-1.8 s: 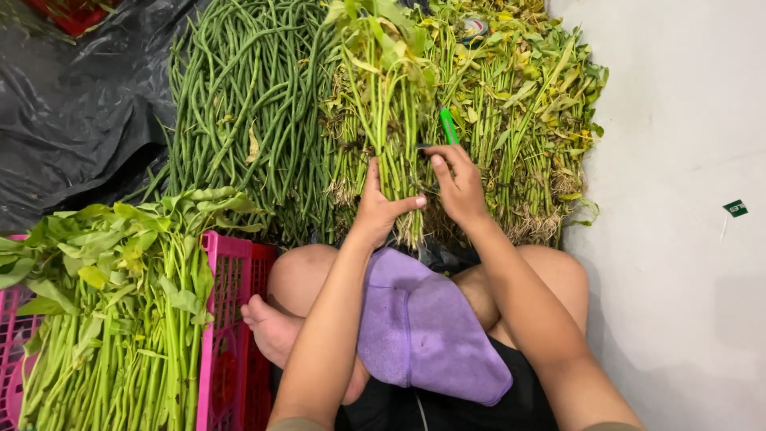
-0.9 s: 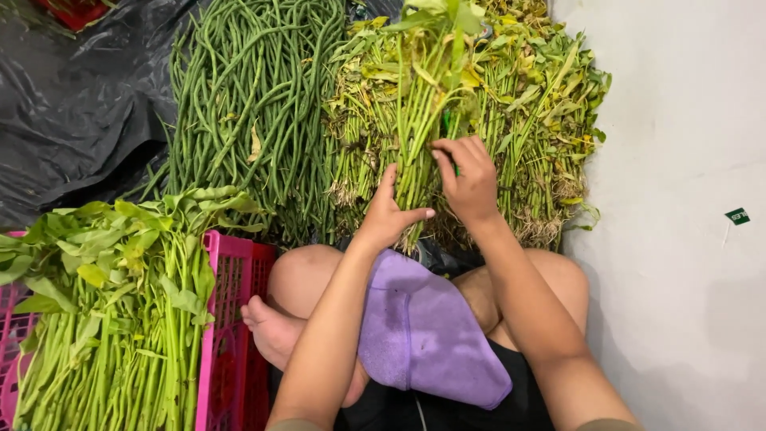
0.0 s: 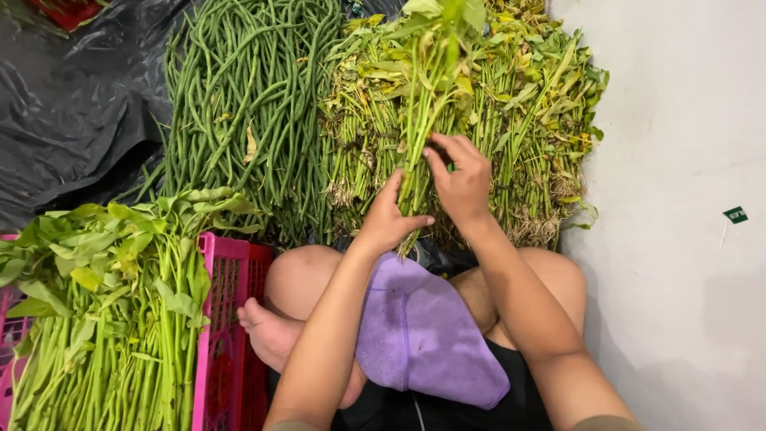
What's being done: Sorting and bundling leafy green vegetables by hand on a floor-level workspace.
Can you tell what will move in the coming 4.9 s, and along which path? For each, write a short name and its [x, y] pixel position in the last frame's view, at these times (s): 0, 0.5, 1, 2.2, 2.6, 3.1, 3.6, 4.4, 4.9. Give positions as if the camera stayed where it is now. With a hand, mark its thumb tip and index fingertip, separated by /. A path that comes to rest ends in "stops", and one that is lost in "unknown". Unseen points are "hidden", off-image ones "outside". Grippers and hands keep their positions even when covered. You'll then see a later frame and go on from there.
bunch of green water spinach: [429, 102] [419, 107] [398, 107] [353, 95] [351, 99] [358, 95] [362, 99] [373, 105] [373, 107]
left hand: [436, 223]/[406, 169] [431, 219]/[395, 165] [422, 219]/[381, 163] [384, 186]/[345, 143] [379, 185]/[340, 145] [393, 183]/[346, 144] [389, 191]/[352, 146] [394, 197]/[354, 155] [394, 196]/[352, 157]
right hand: [428, 147]/[428, 134] [486, 132]/[481, 122] [416, 190]/[411, 158] [428, 196]/[422, 189] [490, 39]/[497, 20] [512, 51]/[525, 14] [530, 37]/outside [473, 118]/[456, 108] [519, 28]/outside

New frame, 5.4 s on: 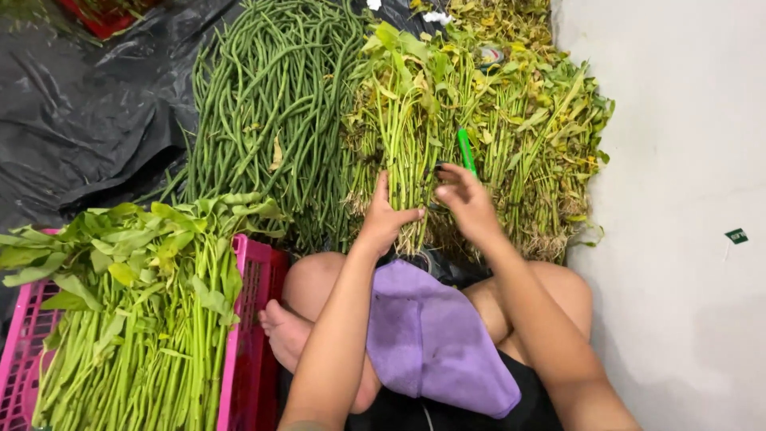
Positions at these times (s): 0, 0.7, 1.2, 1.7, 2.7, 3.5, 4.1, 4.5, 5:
bunch of green water spinach: [405, 129] [415, 124] [414, 121] [405, 122] [380, 113] [365, 108] [380, 137] stops
bunch of water spinach with yellowed leaves: hidden [455, 130] [452, 132] [448, 133] [567, 107] [587, 112] [496, 122] [456, 131] [437, 130]
left hand: [417, 214]/[381, 173] [431, 212]/[389, 171] [428, 196]/[398, 169] [412, 195]/[399, 169] [385, 180]/[378, 167] [385, 177]/[380, 168] [462, 223]/[443, 182] [442, 233]/[442, 205] [435, 226]/[440, 200]
right hand: [437, 187]/[445, 162] [442, 186]/[451, 165] [431, 182]/[454, 152] [429, 179]/[456, 156] [546, 150]/[571, 131] [563, 155]/[596, 134] [474, 175]/[495, 148] [448, 189]/[468, 159] [439, 189]/[452, 157]

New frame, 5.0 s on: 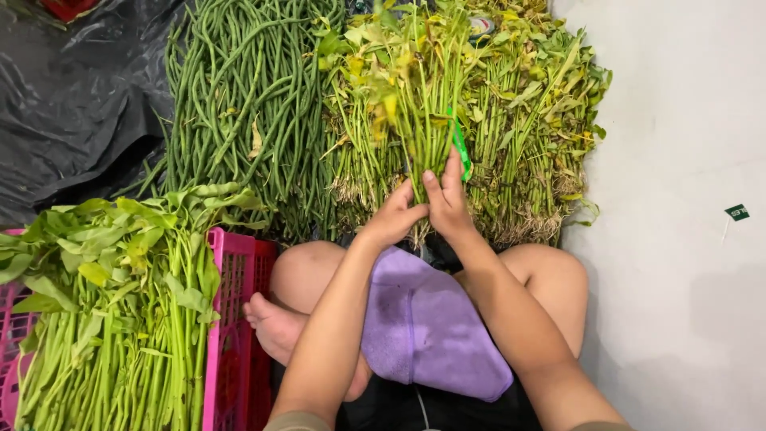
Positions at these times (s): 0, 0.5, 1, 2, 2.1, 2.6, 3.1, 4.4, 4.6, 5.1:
bunch of water spinach with yellowed leaves: [425, 108] [426, 101] [432, 96] [369, 104] [367, 104] [390, 100] [421, 107] [418, 95] [386, 92] [397, 93]
left hand: [427, 209]/[432, 181] [425, 187]/[427, 164] [412, 182]/[411, 163] [404, 170]/[407, 160] [405, 172]/[405, 160] [420, 186]/[422, 174] [424, 186]/[409, 166] [402, 187]/[404, 164] [396, 182]/[387, 159] [395, 181]/[390, 159]
right hand: [427, 170]/[441, 135] [449, 143]/[472, 110] [535, 123]/[531, 116] [417, 186]/[417, 178] [420, 184]/[420, 176] [459, 154]/[459, 138] [460, 150]/[469, 134] [480, 133]/[473, 129] [489, 131]/[481, 130] [432, 151]/[434, 133]

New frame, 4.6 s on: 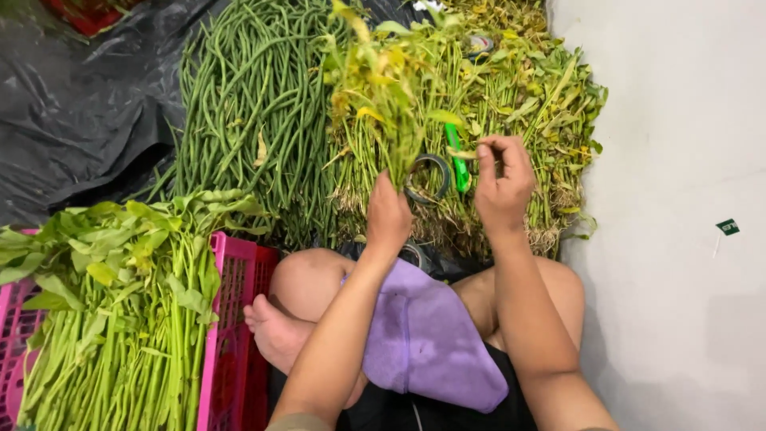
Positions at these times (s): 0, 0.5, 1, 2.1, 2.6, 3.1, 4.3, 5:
bunch of water spinach with yellowed leaves: [389, 105] [399, 107] [403, 109] [364, 101] [349, 102] [353, 103] [356, 99] [359, 101]
left hand: [397, 192]/[389, 170] [397, 191]/[391, 170] [404, 198]/[396, 173] [378, 178]/[364, 164] [368, 173]/[361, 156] [372, 174]/[366, 161] stops
right hand: [487, 143]/[479, 142] [431, 162]/[433, 145] [462, 150]/[455, 144] unknown

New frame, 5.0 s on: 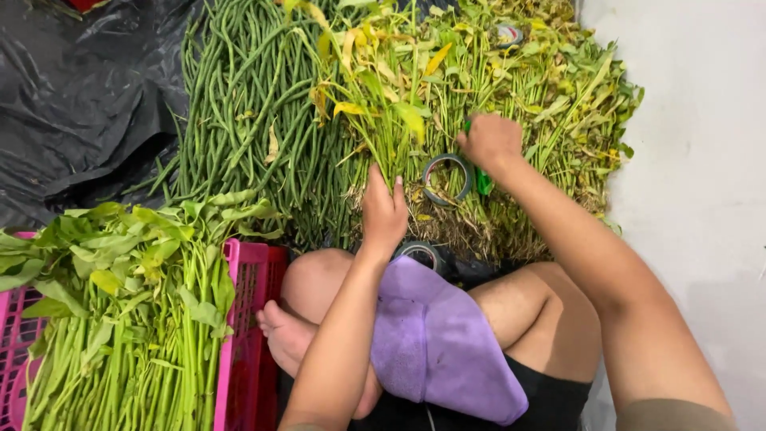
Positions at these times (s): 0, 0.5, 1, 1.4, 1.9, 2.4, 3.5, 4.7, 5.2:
bunch of water spinach with yellowed leaves: [381, 102] [380, 103] [379, 103] [380, 104] [373, 107] [369, 102] [378, 125] [360, 137] [357, 138]
green utility knife: [479, 162] [491, 145] [504, 128] stops
roll of green printed tape: [507, 36] [507, 36] [507, 36] [507, 36] [507, 36] [499, 40] [521, 166] [426, 247] [426, 248]
left hand: [395, 180]/[387, 164] [393, 180]/[389, 163] [394, 182]/[385, 164] [397, 181]/[384, 164] [393, 181]/[386, 163] [393, 178]/[372, 159] [399, 197]/[380, 179] [389, 207]/[371, 188] [386, 207]/[369, 188]
right hand: [460, 141]/[481, 139] [483, 138]/[503, 139] [449, 137]/[461, 122] [458, 142]/[464, 123] [467, 167]/[460, 160] [506, 66]/[505, 55] [510, 186]/[512, 171] [440, 290]/[433, 273] [442, 253]/[436, 239]

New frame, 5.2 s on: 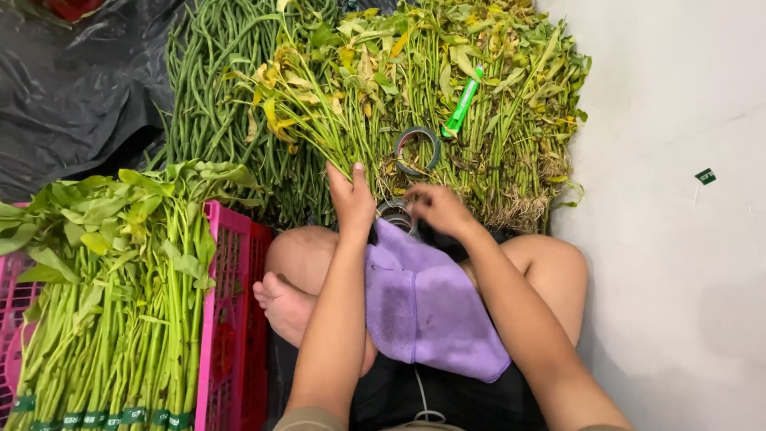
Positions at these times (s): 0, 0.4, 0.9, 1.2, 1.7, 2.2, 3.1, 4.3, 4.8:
bunch of water spinach with yellowed leaves: [321, 108] [320, 104] [335, 101] [337, 101] [332, 101] [333, 95] [333, 92] [341, 88] [334, 94]
left hand: [353, 173]/[336, 157] [359, 171]/[344, 154] [367, 166]/[355, 149] [369, 166]/[355, 146] [367, 164]/[354, 145] [367, 156]/[340, 144] [365, 159]/[358, 143] [371, 157]/[352, 142] [364, 160]/[351, 143]
right hand: [409, 214]/[403, 203] [437, 164]/[437, 152] [435, 164]/[437, 154] [432, 166]/[434, 161] [417, 212]/[411, 212] outside [421, 169]/[412, 167] [421, 138]/[425, 139] outside

